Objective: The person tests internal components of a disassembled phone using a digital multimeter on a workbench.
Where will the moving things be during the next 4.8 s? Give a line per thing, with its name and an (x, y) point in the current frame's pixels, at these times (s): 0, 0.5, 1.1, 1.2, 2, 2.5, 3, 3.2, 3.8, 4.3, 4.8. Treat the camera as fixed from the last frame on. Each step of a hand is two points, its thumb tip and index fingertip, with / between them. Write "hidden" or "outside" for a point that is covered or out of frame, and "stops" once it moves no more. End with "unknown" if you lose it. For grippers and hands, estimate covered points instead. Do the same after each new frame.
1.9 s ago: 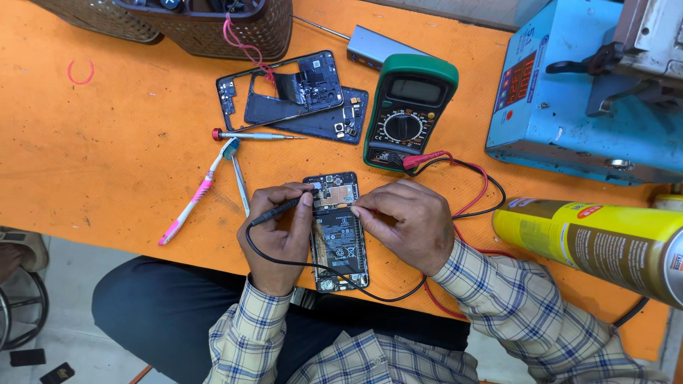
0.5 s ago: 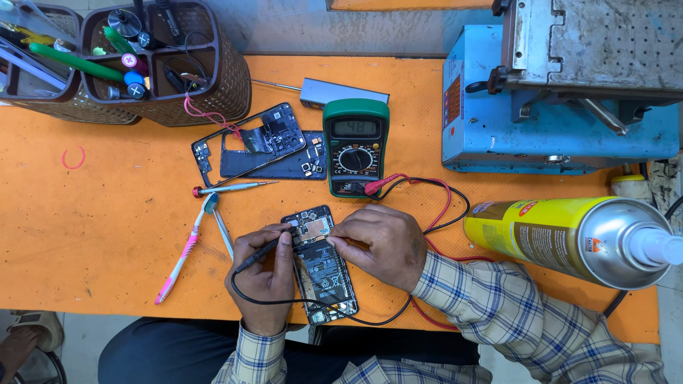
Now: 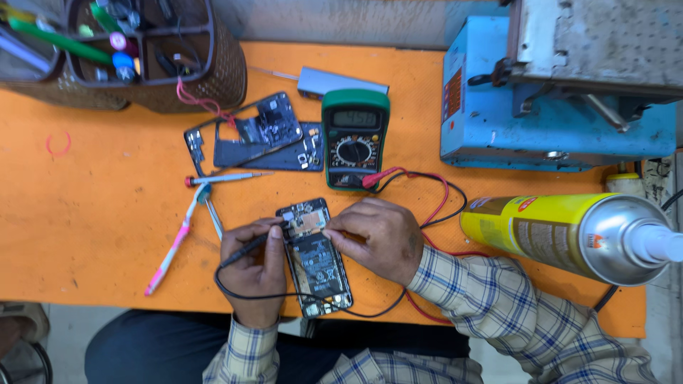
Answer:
black multimeter probe: (254, 244) (254, 249) (257, 250) (254, 250) (253, 256) stops
left hand: (277, 230)/(266, 228) (279, 235)/(265, 234) (281, 235)/(268, 236) (277, 235)/(265, 236) (274, 240)/(262, 242) stops

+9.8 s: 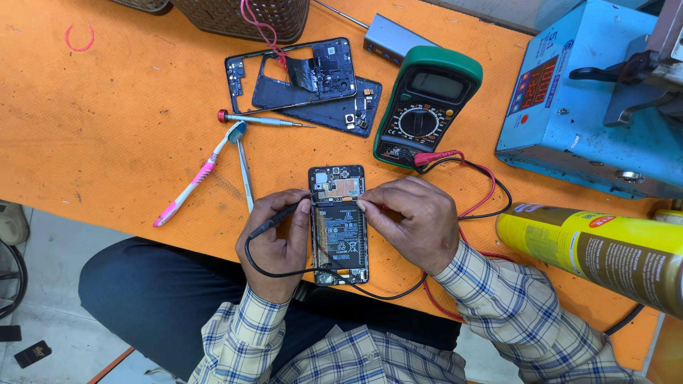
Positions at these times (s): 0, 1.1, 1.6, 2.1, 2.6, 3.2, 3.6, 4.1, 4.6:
black multimeter probe: (281, 214) (286, 216) (266, 209) (276, 203) (280, 203) (282, 204) (283, 202) stops
left hand: (306, 205)/(295, 199) (310, 205)/(297, 200) (291, 199)/(282, 192) (302, 191)/(293, 187) stops

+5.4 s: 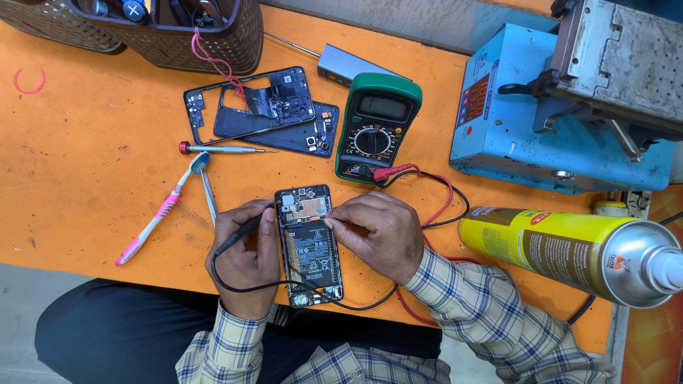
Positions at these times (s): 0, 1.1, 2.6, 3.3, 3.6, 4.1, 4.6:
black multimeter probe: (245, 227) (243, 228) (285, 238) (285, 236) (235, 229) (243, 227) (248, 228)
left hand: (271, 212)/(258, 211) (268, 217)/(258, 213) (311, 231)/(302, 224) (312, 231)/(304, 221) (262, 215)/(249, 210) (270, 214)/(259, 210) (273, 213)/(263, 210)

